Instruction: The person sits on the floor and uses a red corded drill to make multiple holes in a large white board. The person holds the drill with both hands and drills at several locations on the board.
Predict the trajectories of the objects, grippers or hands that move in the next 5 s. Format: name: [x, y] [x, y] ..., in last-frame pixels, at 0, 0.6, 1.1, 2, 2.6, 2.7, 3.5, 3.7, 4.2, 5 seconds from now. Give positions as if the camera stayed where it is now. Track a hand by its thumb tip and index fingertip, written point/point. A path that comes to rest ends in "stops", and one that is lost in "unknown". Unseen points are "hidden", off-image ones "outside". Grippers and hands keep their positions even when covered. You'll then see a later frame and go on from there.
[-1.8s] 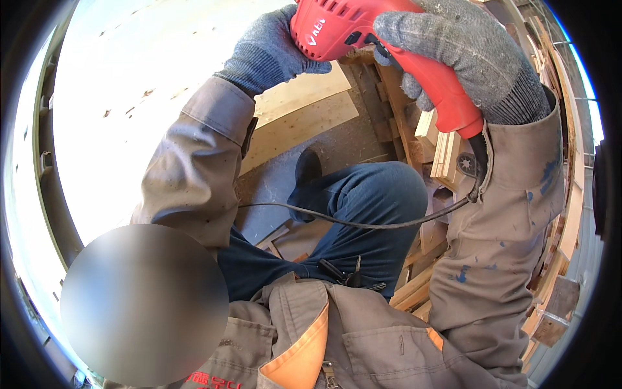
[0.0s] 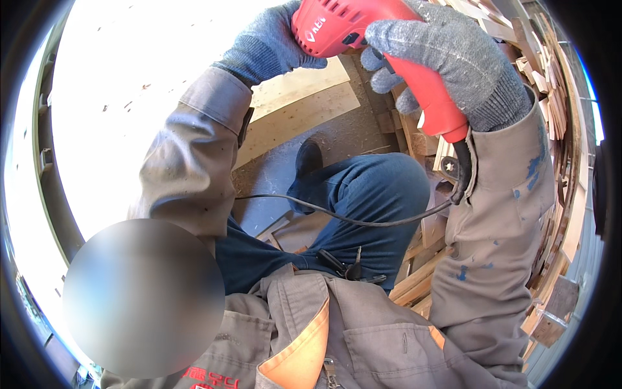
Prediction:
red corded drill: [369, 24] [359, 20] [353, 29] [345, 24] [347, 26] [346, 25] [326, 41] [341, 42] [337, 37] [355, 7]
left hand: [322, 65]/[319, 23] [318, 67]/[315, 30] [322, 70]/[319, 34] [315, 66]/[312, 31] [322, 70]/[319, 29] [320, 70]/[317, 30] [313, 68]/[309, 37] [316, 71]/[315, 40] [309, 39]/[315, 28] [313, 42]/outside
right hand: [386, 34]/[364, 23] [360, 49]/[358, 52] [356, 54]/[359, 55] [337, 49]/[349, 51] [349, 62]/[354, 55] [348, 57]/[354, 52] [333, 72]/[340, 60] [340, 72]/[337, 48] [342, 65]/[344, 45] [382, 63]/outside

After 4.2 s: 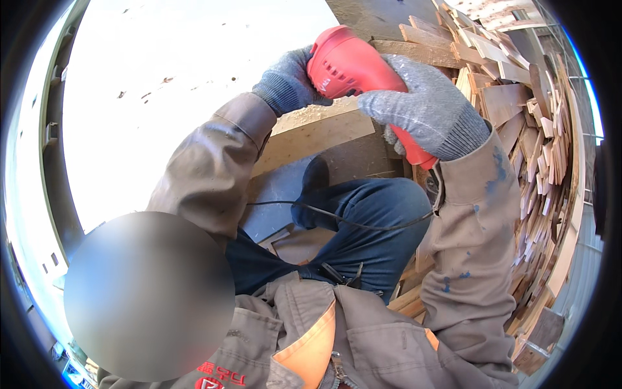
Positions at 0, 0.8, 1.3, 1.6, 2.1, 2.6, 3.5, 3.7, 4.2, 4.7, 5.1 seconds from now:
red corded drill: [362, 71] [391, 60] [328, 164] [291, 191] [267, 194] [276, 184] [290, 182] [291, 183] [316, 185] [386, 167] [389, 151]
left hand: [334, 67]/[340, 55] [345, 80]/[353, 26] [294, 122]/[308, 87] [265, 146]/[272, 115] [234, 163]/[238, 137] [241, 145]/[241, 123] [259, 152]/[263, 123] [257, 150]/[261, 123] [293, 135]/[305, 107] [345, 127]/[367, 95] [346, 115]/[362, 81]
right hand: [366, 104]/[368, 81] [417, 141]/[426, 43] [333, 246]/[364, 166] [306, 252]/[333, 190] [288, 236]/[292, 193] [296, 239]/[309, 192] [308, 232]/[319, 181] [312, 234]/[324, 182] [320, 236]/[344, 190] [358, 229]/[383, 192] [368, 206]/[387, 170]

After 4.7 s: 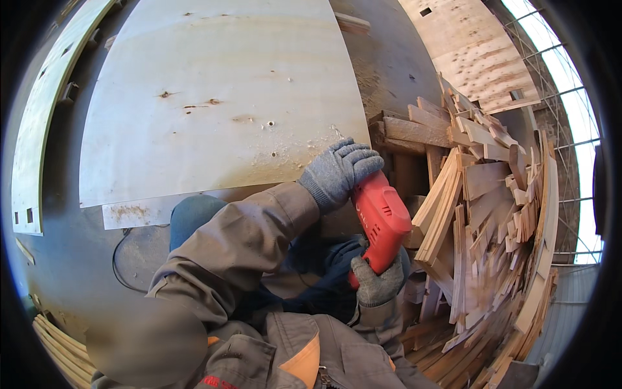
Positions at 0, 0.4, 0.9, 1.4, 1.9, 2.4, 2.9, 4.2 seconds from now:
red corded drill: [383, 219] [386, 207] [387, 200] [386, 199] [390, 143] [394, 91] [397, 95] [392, 94]
left hand: [357, 184]/[379, 163] [358, 176]/[377, 152] [359, 168]/[374, 147] [359, 167]/[374, 147] [357, 132]/[366, 110] [348, 104]/[349, 75] [359, 108]/[355, 74] [354, 109]/[348, 75]
right hand: [354, 264]/[377, 238] [363, 248]/[381, 223] [364, 241]/[380, 217] [365, 240]/[381, 215] [384, 177]/[390, 166] [382, 116]/[394, 121] [387, 109]/[397, 113] [386, 104]/[396, 113]

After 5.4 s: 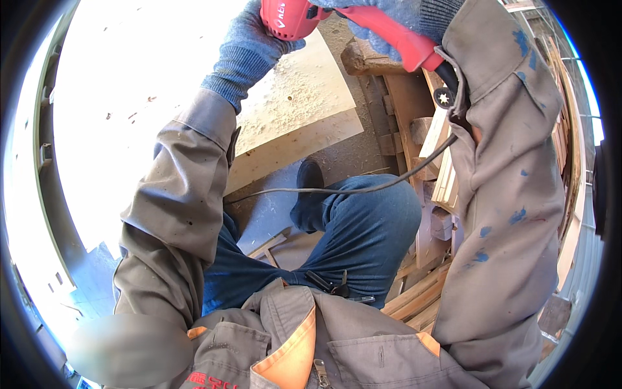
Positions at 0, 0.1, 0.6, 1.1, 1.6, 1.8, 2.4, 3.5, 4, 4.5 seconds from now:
red corded drill: [335, 12] [358, 14] [354, 19] [357, 20] [359, 23] [365, 24] [359, 25] [327, 22] [347, 16] [348, 3]
left hand: [313, 42]/[294, 2] [325, 42]/[306, 1] [322, 42]/[303, 2] stops
right hand: [339, 12]/[367, 31] [350, 9]/[379, 30] [345, 4]/[376, 33] [342, 1]/[383, 36] [343, 4]/[384, 39] [340, 7]/[382, 39] [340, 10]/[380, 35] [322, 41]/[348, 45] [338, 26]/[355, 34] [355, 5]/[369, 15]

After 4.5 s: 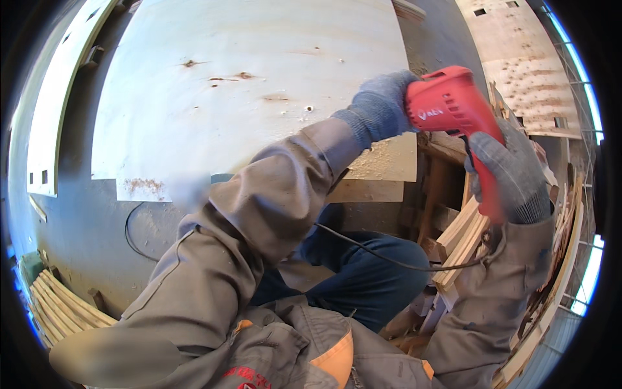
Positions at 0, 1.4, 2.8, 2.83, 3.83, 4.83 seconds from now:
red corded drill: [462, 109] [325, 185] [70, 85] [70, 82] [80, 81] [84, 81]
left hand: [426, 124]/[422, 89] [247, 122]/[246, 78] [103, 108]/[89, 73] [103, 105]/[89, 72] [111, 99]/[97, 72] [113, 98]/[104, 77]
right hand: [479, 133]/[476, 134] [333, 315]/[346, 245] [27, 135]/[58, 115] [28, 131]/[57, 114] [30, 115]/[55, 109] [31, 116]/[59, 106]

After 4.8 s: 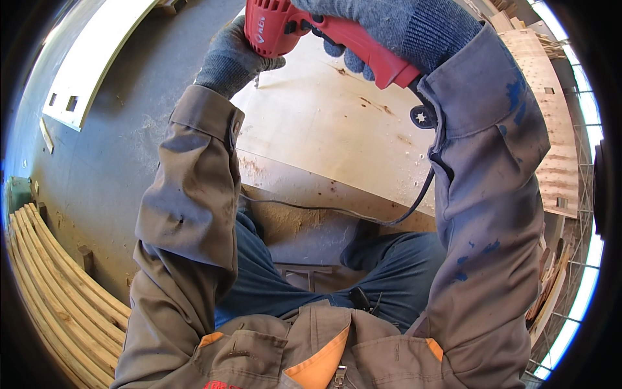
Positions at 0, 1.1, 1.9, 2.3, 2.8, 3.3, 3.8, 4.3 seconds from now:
red corded drill: [306, 24] [280, 29] [277, 36] [278, 34] [276, 31] stops
left hand: [281, 61]/[270, 30] [272, 64]/[256, 30] [276, 66]/[260, 33] [280, 66]/[257, 23] [284, 62]/[256, 17] [290, 58]/[255, 18] [285, 53]/[250, 19] [284, 58]/[248, 23]
right hand: outside/[329, 33] [264, 17]/[296, 43] [258, 23]/[292, 48] [260, 19]/[295, 48] [261, 16]/[291, 45] [262, 14]/[294, 41] [250, 10]/[285, 33] [258, 15]/[285, 39]

